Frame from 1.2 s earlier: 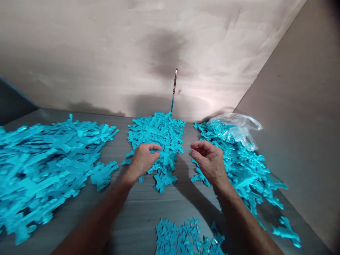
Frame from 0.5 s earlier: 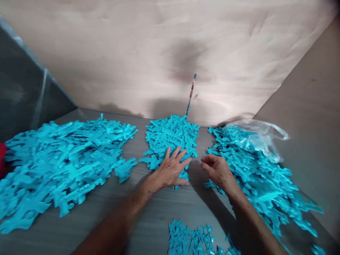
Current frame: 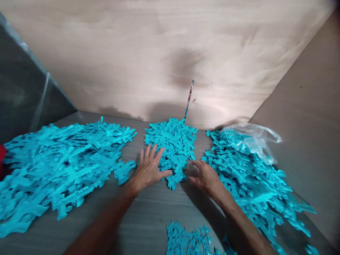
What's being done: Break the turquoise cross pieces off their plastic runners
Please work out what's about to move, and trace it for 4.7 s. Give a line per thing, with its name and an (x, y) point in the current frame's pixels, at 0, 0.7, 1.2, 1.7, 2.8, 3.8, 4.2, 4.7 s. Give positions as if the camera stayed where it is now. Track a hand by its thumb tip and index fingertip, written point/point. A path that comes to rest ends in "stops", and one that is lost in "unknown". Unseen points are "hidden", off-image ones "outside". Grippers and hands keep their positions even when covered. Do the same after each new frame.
left hand: (169, 171)/(163, 149) (169, 183)/(164, 155) (169, 171)/(163, 149) (170, 175)/(166, 151) (170, 173)/(165, 152) stops
right hand: (192, 179)/(190, 164) (181, 183)/(185, 158) (180, 172)/(183, 152) (196, 154)/(193, 143) (199, 138)/(199, 134) unknown

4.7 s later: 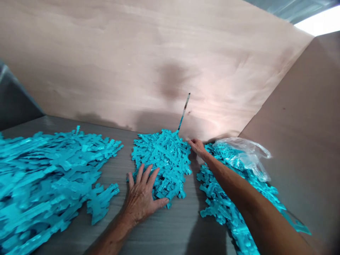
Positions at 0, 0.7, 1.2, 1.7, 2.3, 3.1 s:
left hand: (165, 197)/(159, 170) (169, 194)/(162, 171) outside/(194, 253) outside outside/(206, 252) outside
right hand: (186, 142)/(187, 141) (204, 163)/(201, 160) outside outside (208, 226)/(204, 202) (211, 210)/(205, 193)

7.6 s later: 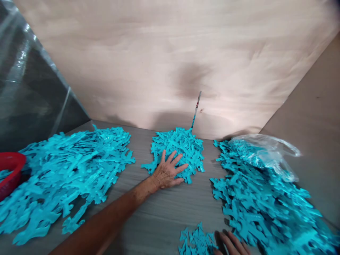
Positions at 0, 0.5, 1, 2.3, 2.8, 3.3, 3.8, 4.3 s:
pile of small turquoise plastic scraps: (198, 242) (198, 242) (198, 242) outside outside stops
turquoise cross piece with runner: hidden hidden hidden (221, 187) (221, 187) (215, 188) (208, 203) (209, 199)
left hand: (182, 180)/(188, 166) (175, 174)/(179, 158) (171, 171)/(163, 151) (210, 248)/(217, 235) (196, 223)/(202, 213) (192, 215)/(196, 216) (198, 221)/(198, 226) (197, 219)/(197, 224)

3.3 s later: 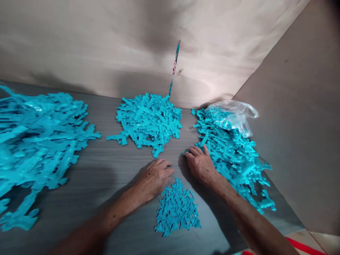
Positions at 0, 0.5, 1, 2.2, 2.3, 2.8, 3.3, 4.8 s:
turquoise cross piece with runner: (190, 152) (184, 165) (185, 161) (187, 161) (187, 161) (188, 160) (186, 159) (183, 158)
left hand: (170, 177)/(173, 176) (175, 180)/(175, 184) (174, 179)/(174, 182) (169, 172)/(171, 174) (172, 166)/(175, 166) (180, 166)/(183, 160) (179, 164)/(179, 160) (185, 158)/(181, 155)
right hand: (189, 159)/(184, 158) (193, 159)/(186, 155) (190, 162)/(186, 158) (181, 186)/(179, 189) (182, 186)/(180, 189) (184, 187)/(181, 189) (183, 180)/(176, 184) (192, 162)/(192, 164)

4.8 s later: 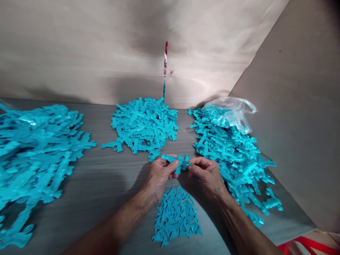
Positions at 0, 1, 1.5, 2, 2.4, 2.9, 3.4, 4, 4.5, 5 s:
turquoise cross piece with runner: (178, 162) (182, 167) (182, 167) (182, 167) (182, 167) (181, 165) (183, 165) (185, 166) (186, 166) (189, 167)
left hand: (181, 161)/(177, 158) (187, 164)/(183, 163) (185, 166)/(183, 165) (186, 165)/(183, 165) (183, 167)/(180, 163) (183, 159)/(182, 164) (181, 161)/(187, 160) (183, 164)/(187, 171) (186, 168)/(191, 165) (187, 171)/(190, 166)

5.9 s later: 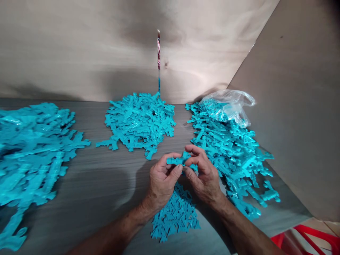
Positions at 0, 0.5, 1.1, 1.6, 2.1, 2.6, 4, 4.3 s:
turquoise cross piece with runner: (182, 161) (181, 162) (182, 167) (183, 169) (180, 162) (180, 164) (177, 166) (158, 148)
left hand: (184, 166)/(180, 158) (179, 167)/(180, 161) (180, 173)/(185, 166) (183, 176)/(185, 168) (182, 166)/(179, 161) (182, 169)/(179, 163) (178, 171)/(179, 165) (158, 152)/(155, 140)
right hand: (187, 166)/(186, 167) (188, 170)/(185, 171) (191, 174)/(188, 173) (188, 173)/(190, 174) (190, 168)/(186, 165) (189, 167)/(189, 169) (185, 170)/(187, 170) (193, 160)/(191, 157)

